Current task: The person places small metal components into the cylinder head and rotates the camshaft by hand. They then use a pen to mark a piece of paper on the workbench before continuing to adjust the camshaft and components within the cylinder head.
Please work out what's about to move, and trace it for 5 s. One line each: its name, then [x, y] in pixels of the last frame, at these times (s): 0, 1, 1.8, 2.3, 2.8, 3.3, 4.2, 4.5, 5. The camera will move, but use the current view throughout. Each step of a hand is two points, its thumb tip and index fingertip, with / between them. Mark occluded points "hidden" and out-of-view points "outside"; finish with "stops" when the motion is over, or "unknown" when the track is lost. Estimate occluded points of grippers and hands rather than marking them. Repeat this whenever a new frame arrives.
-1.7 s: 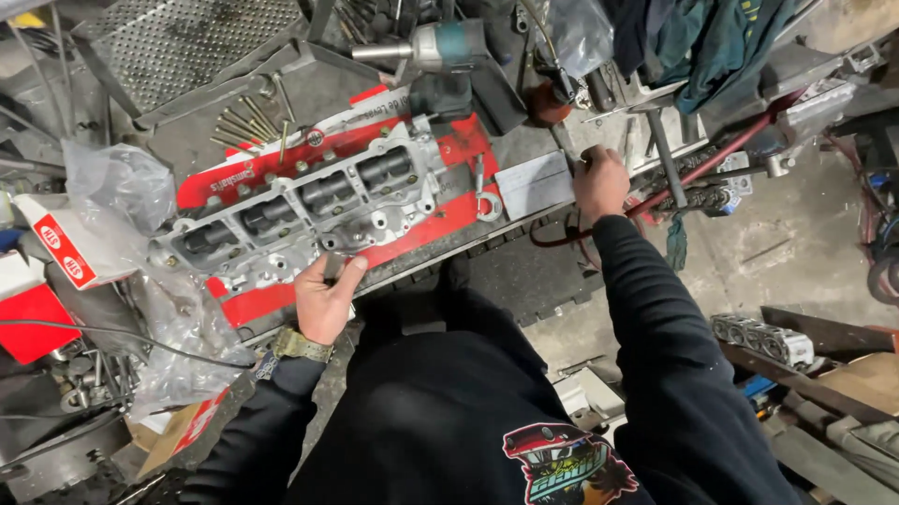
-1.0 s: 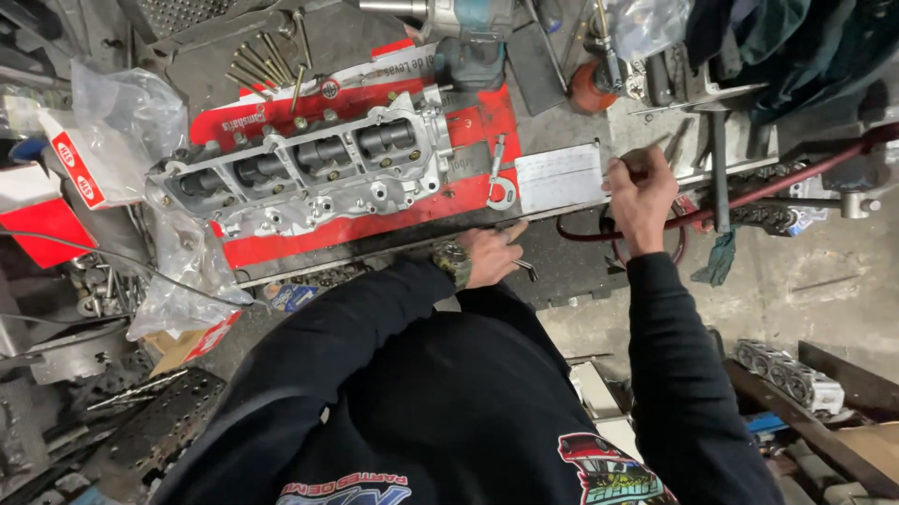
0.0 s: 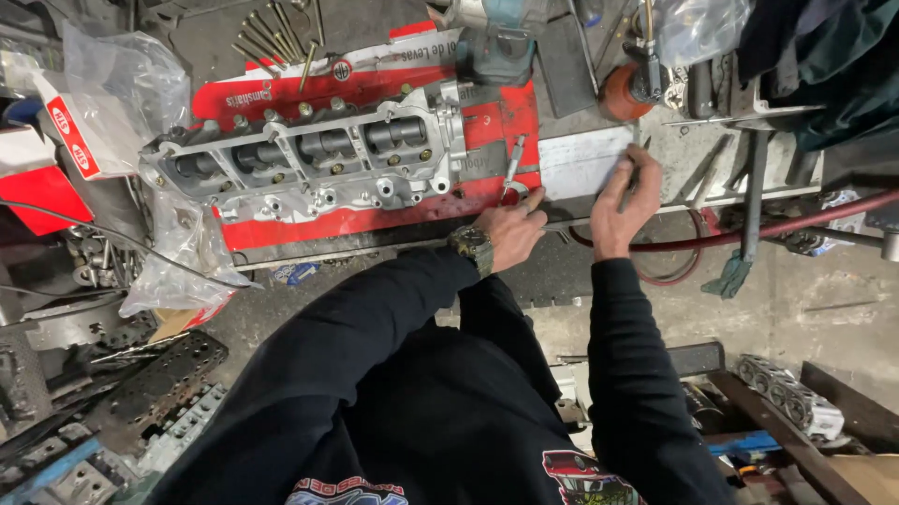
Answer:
dark slim pen: [634, 174] [590, 181] [589, 182] [590, 183] [598, 181] [599, 181] [604, 180] [606, 151] [552, 202]
steel feeler gauge set: [559, 234] [552, 230] [553, 232] [552, 233] [554, 233] [553, 235] [551, 236] [560, 231] [419, 211]
left hand: [543, 230]/[532, 221] [531, 233]/[531, 225] [530, 233]/[533, 223] [529, 235]/[532, 224] [528, 235]/[533, 224] [530, 233]/[532, 222] [530, 235]/[531, 225] [535, 234]/[541, 220] [418, 220]/[439, 219]
right hand: [628, 161]/[629, 146] [561, 179]/[560, 175] [559, 179]/[559, 176] [561, 179]/[561, 176] [574, 177]/[573, 176] [574, 175]/[574, 175] [578, 177]/[575, 181] [579, 177]/[617, 181] [423, 277]/[420, 236]

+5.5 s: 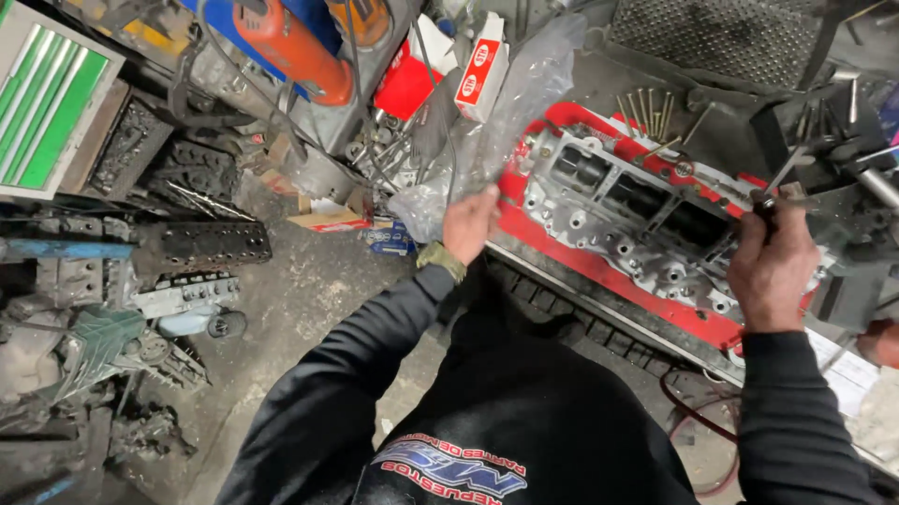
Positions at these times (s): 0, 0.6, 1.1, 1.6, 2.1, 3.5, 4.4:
steel feeler gauge set: [771, 189] [712, 118] [703, 121] [702, 110] [740, 126] [763, 137] [761, 135]
bent steel socket wrench: hidden hidden [447, 174] [465, 141] [453, 150] [460, 161] [465, 160]
dark steel camshaft: [657, 206] [657, 206] [657, 206] [657, 206] [630, 183] [638, 192] [627, 187]
left hand: [490, 191]/[496, 219] [480, 153]/[462, 148] [439, 184]/[446, 165] [452, 150]/[448, 163] [444, 174]/[446, 148] [469, 163]/[469, 156] [472, 197]/[449, 183]
right hand: [757, 221]/[764, 201] [711, 144]/[724, 138] [709, 148]/[721, 138] [706, 142]/[719, 139] [748, 156]/[760, 143] [766, 162]/[772, 155] [754, 156]/[766, 148]

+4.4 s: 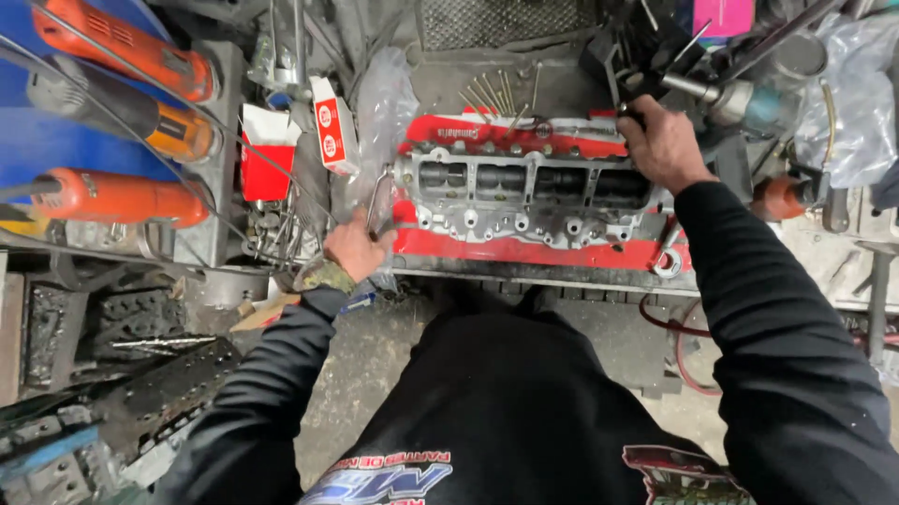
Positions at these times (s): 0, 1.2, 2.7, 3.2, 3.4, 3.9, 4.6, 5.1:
steel feeler gauge set: [621, 104] [571, 252] [543, 231] [534, 236] [533, 243] [538, 236] [531, 215] [548, 208]
bent steel socket wrench: [375, 201] [369, 219] stops
left hand: [393, 235]/[367, 228] [569, 260]/[562, 235] [545, 213]/[541, 207] [533, 209]/[524, 219] [533, 210]/[531, 223] [543, 216]/[541, 217] [519, 206]/[513, 198] [532, 204]/[527, 196]
right hand: [622, 124]/[629, 113] [594, 243]/[583, 233] [572, 263]/[550, 236] [549, 258]/[558, 226] [551, 261]/[555, 246] [555, 244]/[550, 236] [554, 211]/[552, 207] [575, 208]/[576, 203]

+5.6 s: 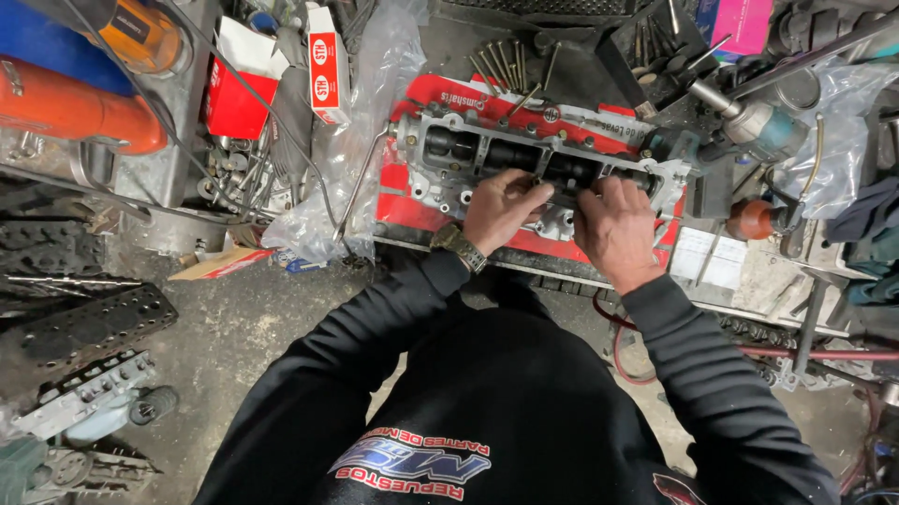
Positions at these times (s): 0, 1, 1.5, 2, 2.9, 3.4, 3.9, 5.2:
steel feeler gauge set: [562, 198] [535, 183] [560, 195] [546, 224] [559, 195] [546, 226] [544, 213] [540, 197]
left hand: [549, 189]/[538, 182] [520, 165]/[508, 168] [548, 186]/[534, 180] [552, 204]/[540, 206] [543, 183]/[532, 181] [545, 204]/[537, 206] [534, 193]/[526, 203] [532, 180]/[519, 181]
right hand: [580, 205]/[582, 203] [558, 183]/[561, 174] [582, 196]/[585, 188] [561, 240]/[561, 230] [582, 187]/[585, 182] [557, 235]/[565, 229] [568, 208]/[566, 208] [567, 179]/[564, 178]

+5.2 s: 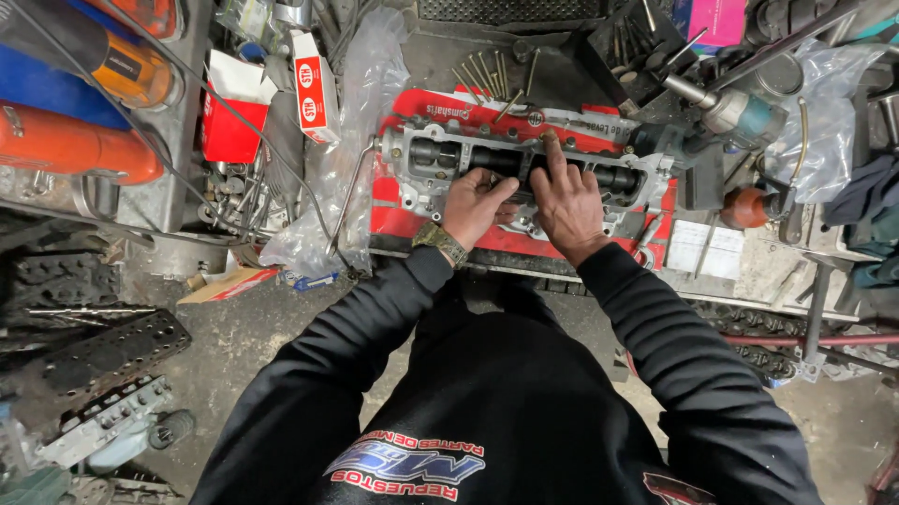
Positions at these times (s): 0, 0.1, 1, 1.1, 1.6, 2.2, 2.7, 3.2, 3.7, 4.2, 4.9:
steel feeler gauge set: [523, 198] [523, 196] [515, 195] [516, 193] [515, 197] [519, 198] [520, 208] [521, 216] [518, 186] [519, 193] [547, 195]
left hand: [515, 182]/[504, 184] [515, 182]/[504, 183] [517, 190]/[511, 189] [522, 193]/[513, 191] [522, 191]/[515, 194] [522, 198]/[517, 200] [516, 196]/[515, 199] [523, 223]/[521, 216] [497, 173]/[504, 175] [498, 172]/[502, 181] [536, 189]/[532, 193]
right hand: [547, 179]/[543, 178] [549, 181]/[544, 180] [543, 186]/[543, 182] [545, 184]/[544, 183] [549, 182]/[546, 183] [542, 183]/[546, 184] [542, 185]/[546, 185] [552, 207]/[554, 205] [549, 202]/[555, 192] [542, 206]/[553, 198] [565, 206]/[565, 193]

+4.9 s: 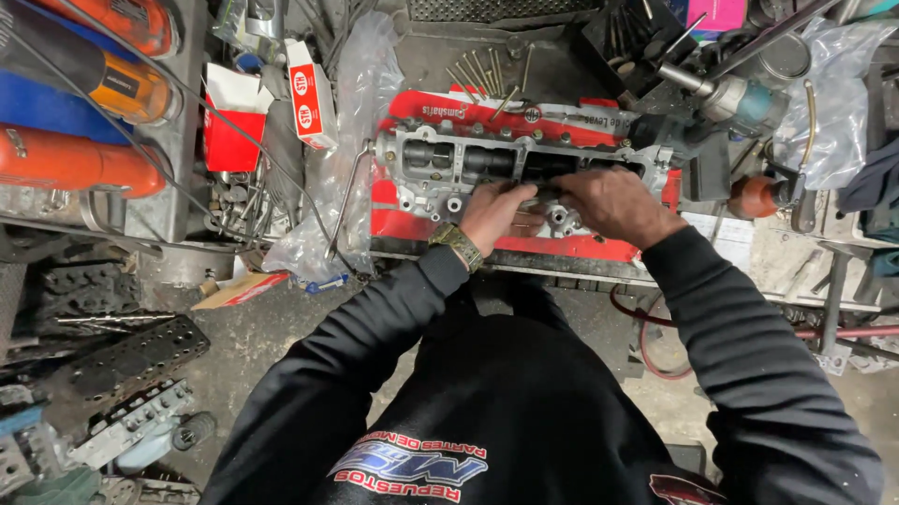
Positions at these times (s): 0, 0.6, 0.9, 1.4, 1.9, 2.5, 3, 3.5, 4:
steel feeler gauge set: [542, 194] [545, 225] [549, 201] [547, 224] [543, 205] [549, 212] [545, 202] [544, 216] [544, 216]
left hand: [531, 188]/[528, 191] [547, 202]/[537, 219] [533, 191]/[534, 192] [534, 204]/[531, 204] [523, 189]/[519, 193] [540, 194]/[536, 189] [528, 191]/[527, 195] [528, 199]/[527, 201] [538, 194]/[532, 203]
right hand: [560, 204]/[560, 191] [569, 249]/[555, 227] [572, 219]/[567, 202] [570, 248]/[573, 228] [570, 211]/[573, 210] [568, 209]/[574, 206] [571, 205]/[576, 206] [567, 211]/[561, 211] [568, 214]/[562, 218]

